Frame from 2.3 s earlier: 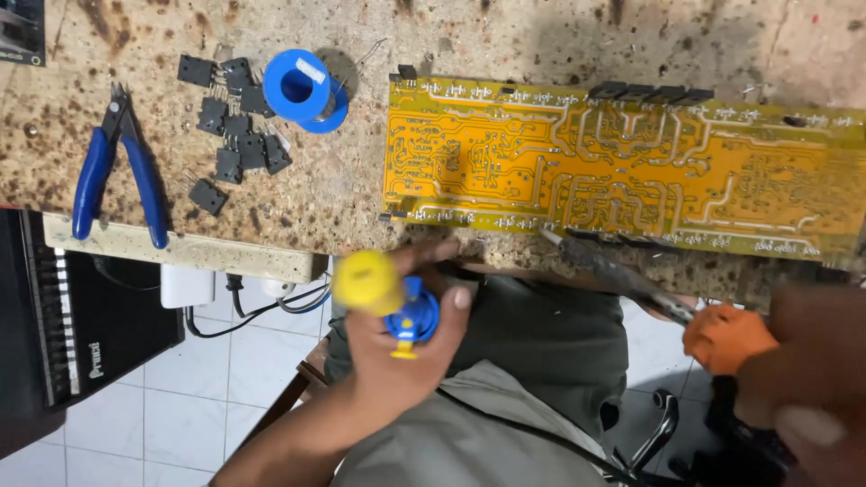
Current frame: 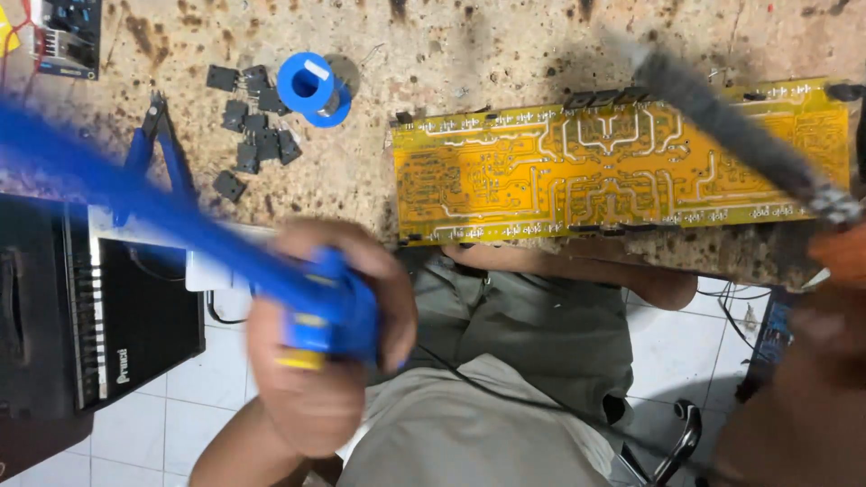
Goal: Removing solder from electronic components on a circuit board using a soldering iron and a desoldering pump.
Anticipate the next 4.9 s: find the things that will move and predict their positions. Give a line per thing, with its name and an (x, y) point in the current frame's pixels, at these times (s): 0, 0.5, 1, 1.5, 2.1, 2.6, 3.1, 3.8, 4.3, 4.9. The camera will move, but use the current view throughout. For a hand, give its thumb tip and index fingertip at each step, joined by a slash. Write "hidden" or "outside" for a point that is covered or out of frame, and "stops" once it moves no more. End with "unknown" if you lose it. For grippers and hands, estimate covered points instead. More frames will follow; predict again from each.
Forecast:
long yellow circuit board: (622, 165) (622, 165) (622, 165) (622, 165) (622, 153) (626, 75) (605, 49) (605, 38) (627, 34) (641, 42)
orange-handled soldering iron: hidden (690, 340) (540, 386) (644, 385) (690, 362) (757, 214) (816, 83) (830, 38) (755, 189) (656, 215)
blue and yellow desoldering pump: (318, 304) (508, 408) (499, 406) (393, 303) (387, 260) (327, 110) (331, 24) outside (356, 0) (392, 31)
left hand: (366, 383)/(372, 276) (475, 407)/(483, 384) (510, 422)/(520, 404) (432, 280)/(401, 279) (418, 235)/(391, 210) (396, 91)/(364, 56) (397, 10)/outside outside outside (436, 22)/outside

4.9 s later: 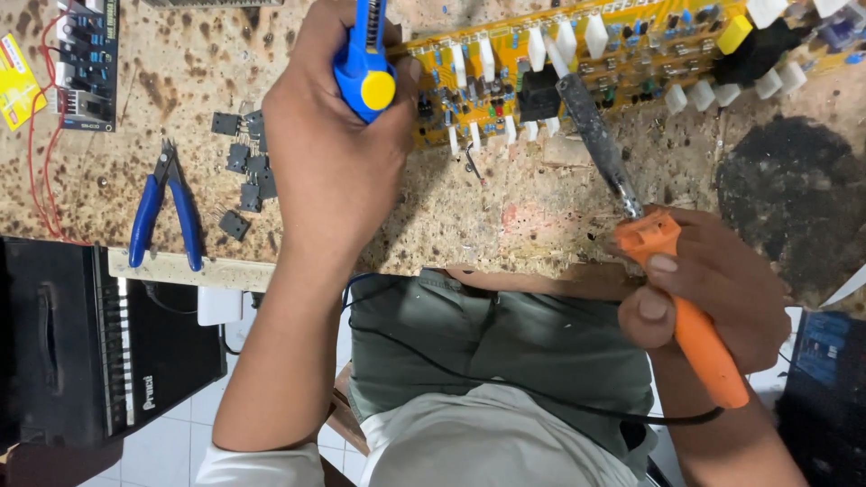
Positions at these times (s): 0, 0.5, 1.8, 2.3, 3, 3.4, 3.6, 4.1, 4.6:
long yellow circuit board: (629, 64) (635, 63) (635, 59) (652, 99) (745, 214) (689, 180) (628, 145) (527, 162) (514, 193)
orange-handled soldering iron: (649, 241) (643, 244) (669, 260) (771, 205) outside outside (769, 65) (565, 114) (658, 239)
blue and yellow desoldering pump: (367, 81) (374, 84) (371, 83) (381, 155) (524, 460) outside (483, 426) (436, 345) (423, 296)
left hand: (410, 69)/(398, 35) (414, 71)/(398, 48) (417, 75)/(397, 59) (444, 148)/(423, 151) (566, 458)/(558, 426) outside/(602, 443) (543, 408)/(534, 373) (491, 321)/(480, 304) (471, 278)/(431, 215)
right hand: (661, 288)/(654, 264) (639, 300)/(644, 271) (654, 356)/(650, 297) (672, 285)/(724, 253) (653, 300)/(847, 294) (686, 303)/(827, 198) (662, 291)/(750, 146) (555, 204)/(629, 176) (569, 406)/(661, 327)

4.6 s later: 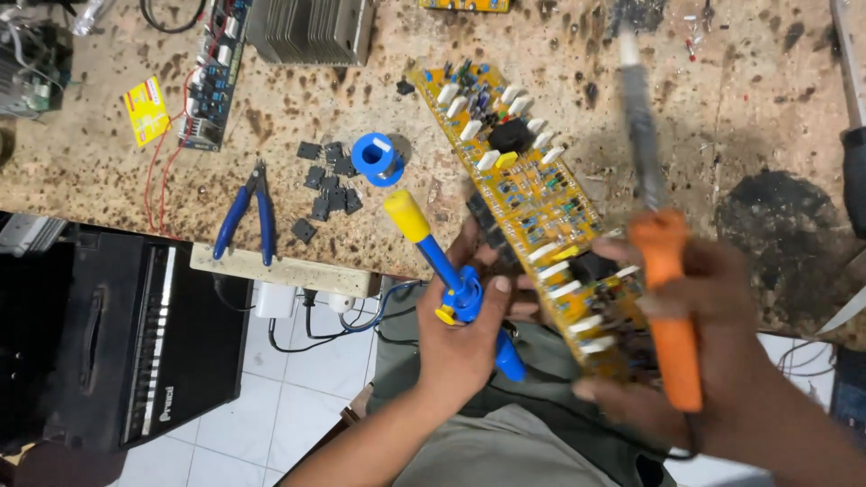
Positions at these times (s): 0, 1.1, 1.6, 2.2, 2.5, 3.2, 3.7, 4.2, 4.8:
long yellow circuit board: (541, 216) (576, 227) (580, 215) (580, 215) (580, 215) (590, 224) (592, 216) (600, 204) (600, 204)
orange-handled soldering iron: (658, 241) (816, 206) outside (631, 469) outside (792, 391) (804, 350) outside (740, 481)
blue and yellow desoldering pump: (460, 295) (516, 367) (451, 394) (546, 486) (482, 481) (382, 249) (373, 268) (368, 320) (506, 343)
left hand: (503, 280)/(471, 229) (559, 357)/(535, 297) (503, 386)/(471, 345) (524, 474)/(540, 456) outside/(519, 482) (415, 239)/(397, 206) (408, 251)/(395, 235) (406, 292)/(394, 284) (514, 384)/(501, 326)
right hand: (585, 385)/(660, 305) (778, 249)/(732, 220) (810, 447)/outside outside/(622, 436) outside/(537, 467) (755, 347)/(752, 343) (755, 289)/(798, 249) (835, 426)/(785, 401) outside/(717, 469)

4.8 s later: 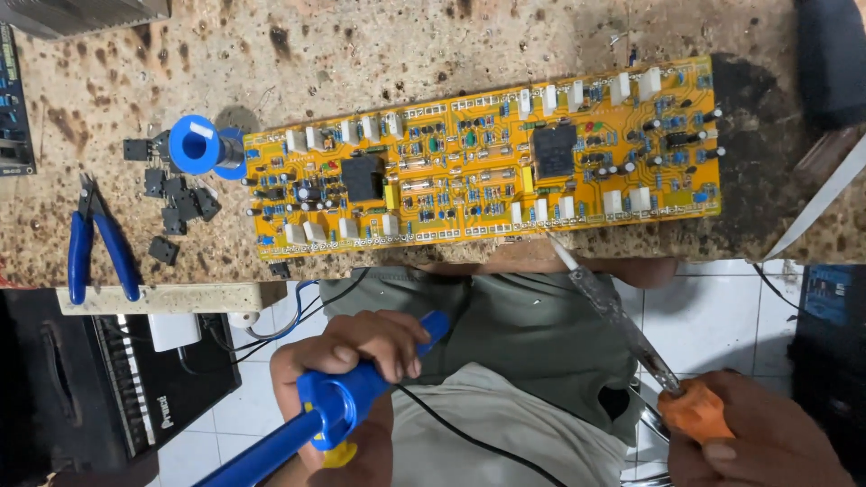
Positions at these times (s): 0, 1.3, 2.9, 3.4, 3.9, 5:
orange-handled soldering iron: (695, 411) (745, 367) outside (567, 438) (740, 448) (778, 338)
blue and yellow desoldering pump: (336, 403) (311, 393) (455, 415) (513, 443) (492, 400) (330, 388)
left hand: (322, 481)/(346, 366) (295, 481)/(304, 354) (473, 443)/(463, 391) (498, 426)/(493, 420) (485, 432)/(504, 372) (298, 412)/(351, 349)
right hand: (711, 431)/(674, 400) (763, 386)/(732, 357) outside/(794, 394) (587, 452)/(559, 426) (701, 438)/(700, 426) (749, 345)/(749, 353)

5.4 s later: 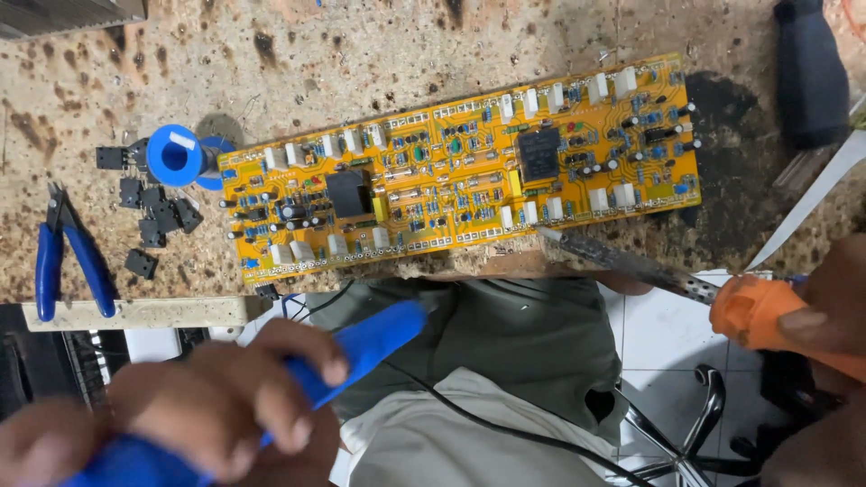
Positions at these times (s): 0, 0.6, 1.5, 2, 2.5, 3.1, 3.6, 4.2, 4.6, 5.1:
orange-handled soldering iron: (751, 311) (736, 315) (739, 348) hidden hidden (558, 469) (685, 409) (686, 386) (685, 386) (681, 380)
blue and yellow desoldering pump: (203, 440) (315, 388) (319, 398) (451, 402) (399, 459) outside (485, 472) (379, 440) (373, 426) (372, 420)
left hand: outside/(83, 455) outside/(300, 353) outside/(303, 356) (477, 430)/(462, 376) (455, 483)/(465, 450) outside/(492, 470) outside/(492, 447) (382, 467)/(392, 407) (364, 465)/(375, 397) (415, 460)/(371, 390)
right hand: (797, 300)/(800, 315) (801, 335)/(783, 354) (841, 387)/(760, 381) unknown

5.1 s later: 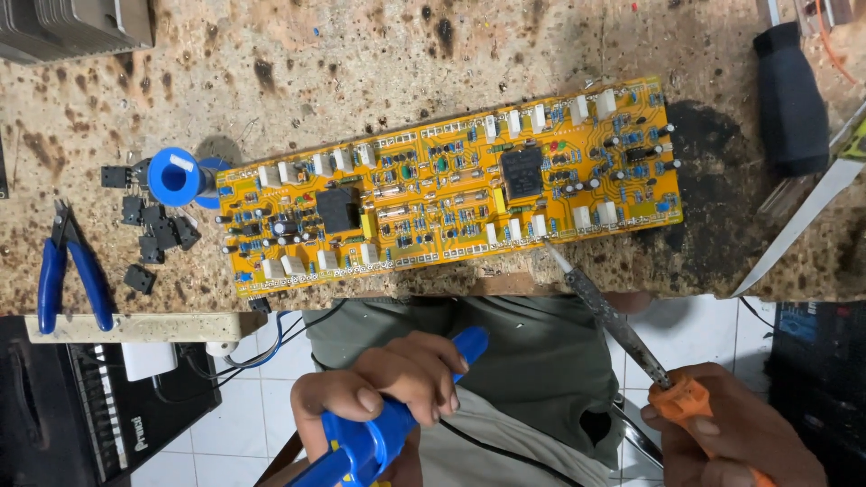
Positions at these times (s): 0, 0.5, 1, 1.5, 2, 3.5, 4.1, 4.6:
orange-handled soldering iron: (682, 400) (681, 401) (673, 395) (677, 393) (689, 385) (654, 449) (593, 443) (816, 168)
blue and yellow desoldering pump: (368, 436) (347, 435) (325, 436) (312, 442) (328, 410) (484, 461) (520, 452) (394, 331)
left hand: (410, 476)/(368, 406) (301, 459)/(354, 405) (314, 448)/(316, 413) (273, 443)/(298, 430) (338, 436)/(318, 364) outside/(480, 431) (508, 469)/(519, 415) (437, 323)/(422, 308)
right hand: (698, 411)/(669, 386) (695, 415)/(671, 371) (697, 432)/(671, 381) (677, 419)/(658, 379) (715, 413)/(670, 384) outside outside (682, 240)/(757, 216)

